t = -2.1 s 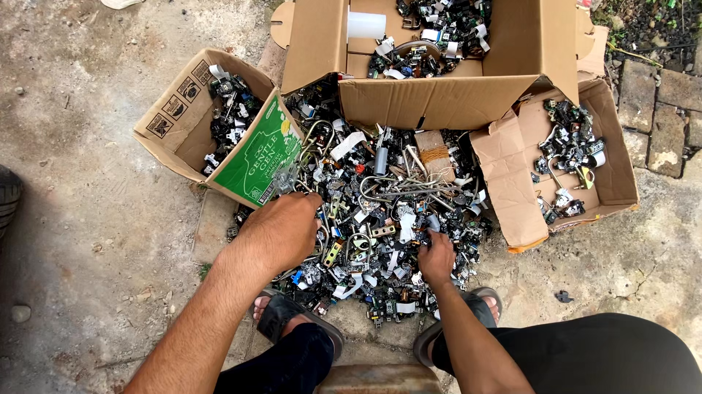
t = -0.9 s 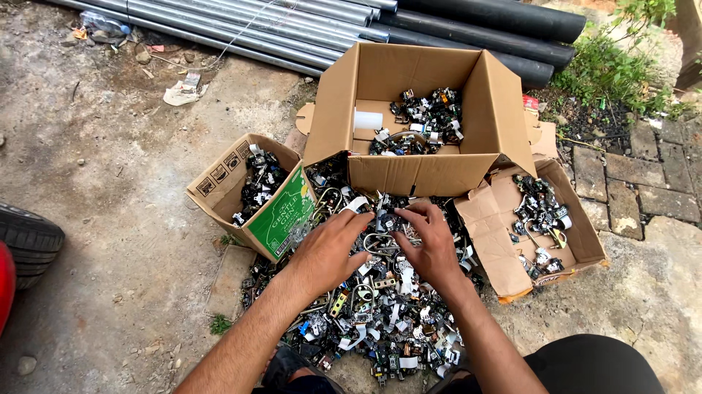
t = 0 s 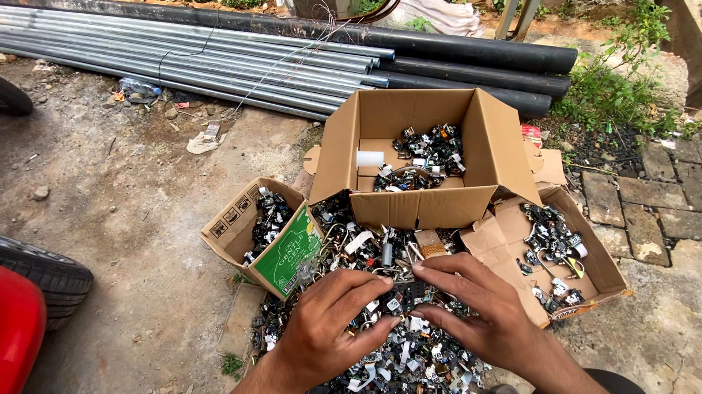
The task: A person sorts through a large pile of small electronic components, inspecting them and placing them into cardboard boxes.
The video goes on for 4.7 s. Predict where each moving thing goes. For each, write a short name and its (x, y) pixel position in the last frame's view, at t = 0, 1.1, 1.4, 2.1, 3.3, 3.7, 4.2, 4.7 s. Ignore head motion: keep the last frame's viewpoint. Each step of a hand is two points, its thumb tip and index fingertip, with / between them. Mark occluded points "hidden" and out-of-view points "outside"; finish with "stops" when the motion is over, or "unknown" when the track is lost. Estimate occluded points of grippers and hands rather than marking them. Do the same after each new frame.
small black optical pickup with green circuit board: (404, 298) (406, 304) (407, 302) (396, 306) (386, 318) (387, 318) (387, 317) (396, 327)
left hand: (395, 316)/(388, 282) (398, 329)/(386, 303) (390, 326)/(383, 297) (398, 338)/(382, 288) (399, 341)/(379, 307) (387, 326)/(387, 297) (386, 321)/(389, 298) (390, 335)/(389, 298)
right hand: (417, 316)/(417, 267) (429, 310)/(422, 283) (430, 306)/(421, 275) (425, 298)/(422, 306) (400, 323)/(396, 325) (399, 332)/(397, 303) (394, 342)/(397, 311) (405, 327)/(389, 294)

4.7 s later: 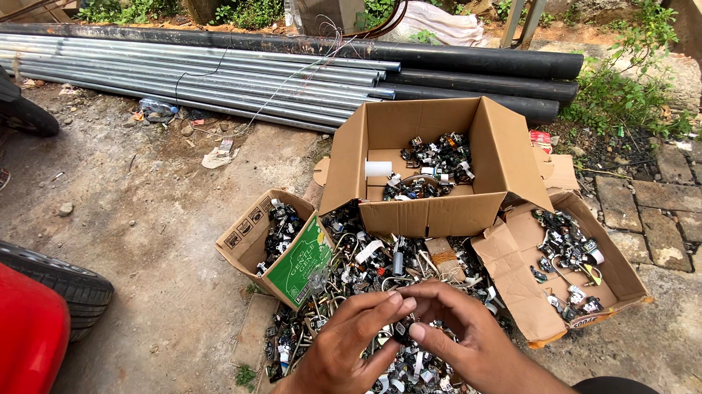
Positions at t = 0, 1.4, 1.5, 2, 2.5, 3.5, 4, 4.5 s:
small black optical pickup with green circuit board: (403, 328) (405, 334) (407, 331) (398, 321) (392, 317) (521, 273) (601, 233) hidden
left hand: (398, 337)/(395, 299) (392, 343)/(413, 323) (397, 348)/(407, 316) (378, 322)/(387, 311) (377, 321)/(373, 296) (353, 310)/(352, 289) unknown
right hand: (411, 328)/(396, 297) (394, 358)/(410, 305) (399, 350)/(412, 301) (408, 338)/(415, 321) (404, 345)/(413, 320) (532, 282)/(530, 270) (595, 240)/(610, 232) (578, 242)/(577, 232)

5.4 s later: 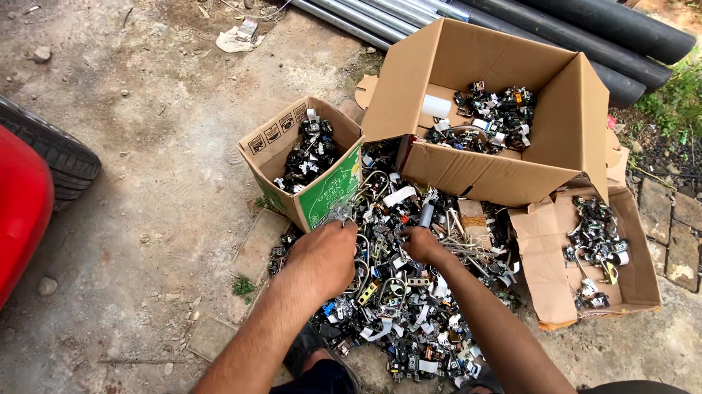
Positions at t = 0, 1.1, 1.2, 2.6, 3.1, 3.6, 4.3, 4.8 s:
optical pickup with curved gray ribbon cable: hidden (373, 236) (375, 239) (499, 263) (538, 275) (538, 269) (530, 262) (540, 284)
left hand: (347, 257)/(349, 242) (314, 273)/(330, 237) (313, 269)/(330, 241) (494, 284)/(504, 230) (534, 297)/(536, 248) (528, 285)/(506, 275) (523, 294)/(525, 235) (538, 320)/(573, 263)
right hand: (400, 248)/(398, 239) (375, 253)/(366, 236) (368, 260)/(370, 242) (525, 273)/(515, 234) (560, 277)/(555, 247) (571, 281)/(552, 281) (557, 283)/(552, 285) (504, 304)/(537, 280)

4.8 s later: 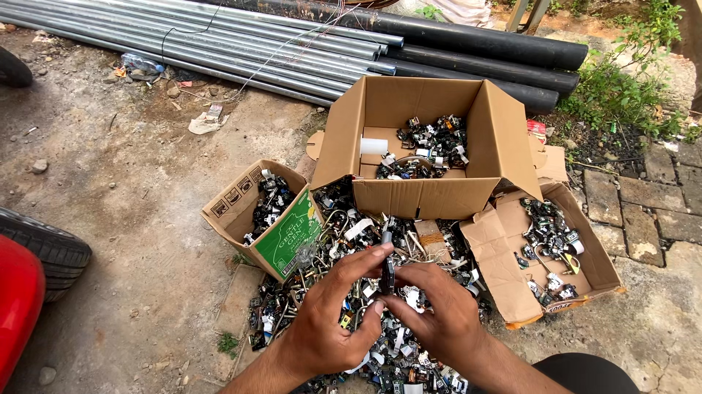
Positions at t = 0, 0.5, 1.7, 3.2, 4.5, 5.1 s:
optical pickup with curved gray ribbon cable: (388, 276) (388, 273) (384, 290) hidden hidden hidden
black optical pickup with wide white ribbon cable: (412, 385) (412, 385) (412, 385) hidden (405, 371) (376, 311)
left hand: (379, 303)/(381, 253) (398, 316)/(385, 252) (383, 304)/(383, 305) (347, 325)/(349, 299) (325, 300)/(323, 275) (327, 299)/(331, 271)
right hand: (382, 300)/(397, 275) (401, 285)/(402, 276) (403, 280)/(382, 273) (455, 172)/(460, 155) outside/(397, 375) (366, 320)/(374, 308)

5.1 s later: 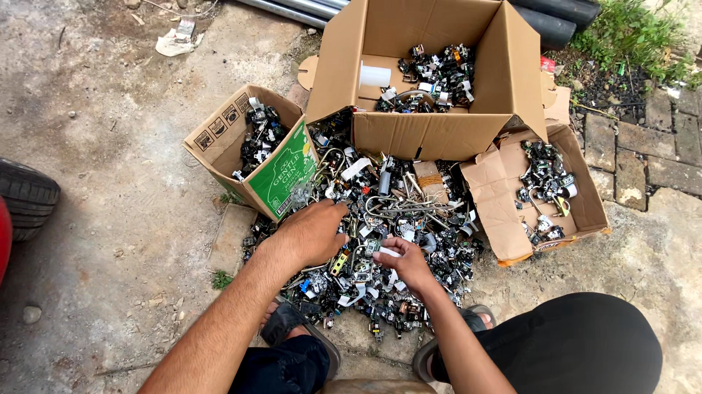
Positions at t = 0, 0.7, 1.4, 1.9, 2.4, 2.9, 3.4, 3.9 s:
black optical pickup with wide white ribbon cable: (385, 250) (428, 212) (443, 218) (442, 211) (439, 211) (446, 212) (446, 216) (443, 221)
left hand: (343, 236)/(345, 208) (408, 224)/(402, 214) (418, 239)/(421, 189) (418, 235)/(410, 191) (417, 231)/(409, 190) (421, 232)/(418, 190) (418, 227)/(424, 190) (422, 224)/(403, 246)
right hand: (373, 258)/(380, 246) (432, 228)/(436, 196) (452, 227)/(439, 208) (456, 212)/(438, 185) (451, 218)/(448, 196) (458, 219)/(453, 198) (460, 214)/(449, 203) (468, 216)/(456, 224)

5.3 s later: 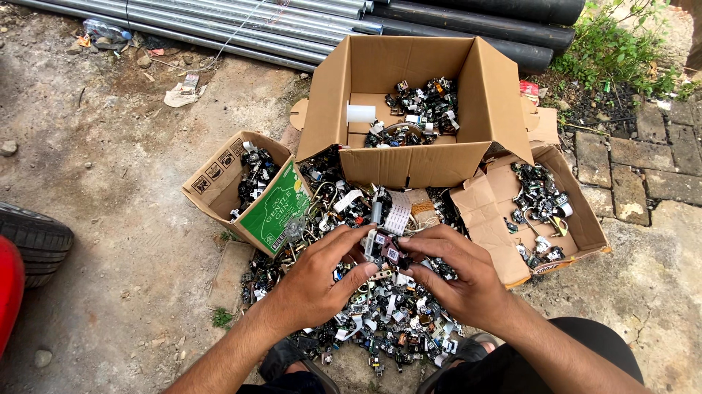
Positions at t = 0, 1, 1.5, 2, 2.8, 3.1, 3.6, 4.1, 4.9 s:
black optical pickup with wide white ribbon cable: (386, 248) (393, 244) (407, 266) (394, 254) (390, 269) (392, 266) (400, 272) (369, 235) (225, 152)
left hand: (374, 267)/(376, 226) (365, 258)/(377, 234) (382, 274)/(390, 271) (379, 260)/(378, 246) (398, 304)/(393, 235) (392, 305)/(386, 231) (395, 287)/(393, 263) (364, 241)/(360, 230) (227, 149)/(231, 151)
right hand: (406, 271)/(403, 241) (412, 258)/(402, 232) (412, 256)/(407, 228) (413, 263)/(411, 231) (392, 290)/(412, 230) (389, 297)/(404, 234) (411, 247)/(417, 281) (404, 245)/(388, 270) unknown

